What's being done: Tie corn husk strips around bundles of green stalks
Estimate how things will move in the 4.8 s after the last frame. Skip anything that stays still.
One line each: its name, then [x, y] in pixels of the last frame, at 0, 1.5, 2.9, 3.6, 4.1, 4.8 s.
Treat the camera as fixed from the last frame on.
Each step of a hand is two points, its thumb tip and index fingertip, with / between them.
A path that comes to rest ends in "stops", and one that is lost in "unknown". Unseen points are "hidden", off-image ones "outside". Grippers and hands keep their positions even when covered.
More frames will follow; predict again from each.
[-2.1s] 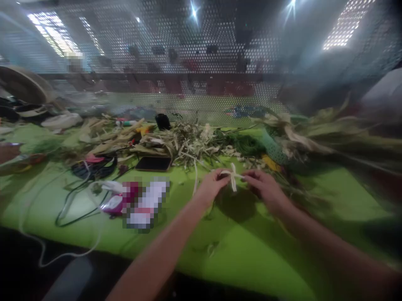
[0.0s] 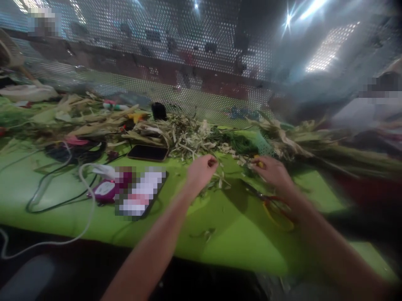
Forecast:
crossed corn husk strips: [221, 178] [223, 178] [224, 161] [225, 161] [225, 161] [220, 178]
left hand: [218, 164]/[219, 164] [218, 176]/[217, 175] [222, 161]/[217, 163] [225, 162]/[223, 165] [225, 165]/[225, 165] [217, 178]/[216, 178]
right hand: [254, 165]/[251, 164] [258, 169]/[256, 166] [219, 177]/[222, 177] [222, 179]/[225, 178] [222, 180]/[225, 180] [255, 169]/[253, 161]

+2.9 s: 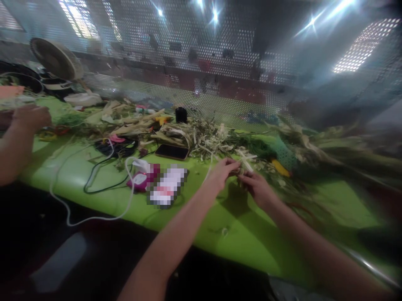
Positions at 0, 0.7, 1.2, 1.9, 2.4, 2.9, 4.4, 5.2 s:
crossed corn husk strips: [242, 163] [243, 162] [244, 163] [237, 179] [239, 181] [240, 181] [235, 177] [235, 177]
left hand: [241, 162]/[235, 164] [244, 163]/[241, 167] [244, 166]/[243, 167] [234, 179]/[233, 179] [237, 174]/[236, 174] [238, 175]/[237, 174] [211, 158]/[207, 154] [226, 167]/[223, 161]
right hand: [238, 177]/[240, 178] [240, 179]/[243, 180] [240, 181]/[243, 181] [273, 174]/[271, 166] [279, 184]/[276, 180] [271, 173]/[270, 173] [237, 144]/[237, 144] [213, 150]/[212, 150]

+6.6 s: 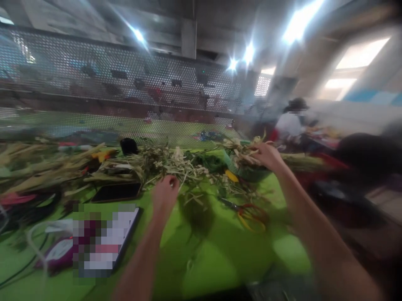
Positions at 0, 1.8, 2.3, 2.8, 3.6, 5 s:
pale fan-shaped corn husk bunch: [252, 150] [250, 148] [251, 131] [217, 131] [199, 129] [178, 143]
single pale corn husk leaf: hidden hidden hidden hidden [215, 136] [209, 156]
left hand: [176, 181]/[176, 181] [194, 169]/[196, 171] [200, 155]/[198, 149] unknown
right hand: [255, 153]/[249, 149] [246, 136]/[248, 134] [250, 101]/[249, 104] [223, 109]/[223, 114] [210, 136]/[206, 136] [207, 156]/[206, 160]

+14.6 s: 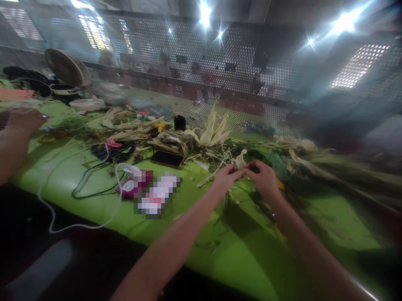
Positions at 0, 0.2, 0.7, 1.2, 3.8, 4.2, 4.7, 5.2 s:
yellow and red handled scissors: [276, 222] [276, 222] [276, 222] [276, 222] [287, 217] [264, 197] [263, 196] hidden
left hand: [244, 172]/[241, 173] [240, 171]/[237, 172] [239, 171]/[235, 170] [241, 170]/[239, 173] [238, 163]/[235, 166] [245, 167]/[241, 171] [247, 169]/[243, 173] [242, 167]/[240, 170]
right hand: [244, 169]/[245, 169] [242, 170]/[242, 167] [242, 170]/[242, 170] [242, 170]/[245, 169] [275, 218]/[273, 206] [252, 198]/[253, 197] [249, 196]/[254, 200] unknown

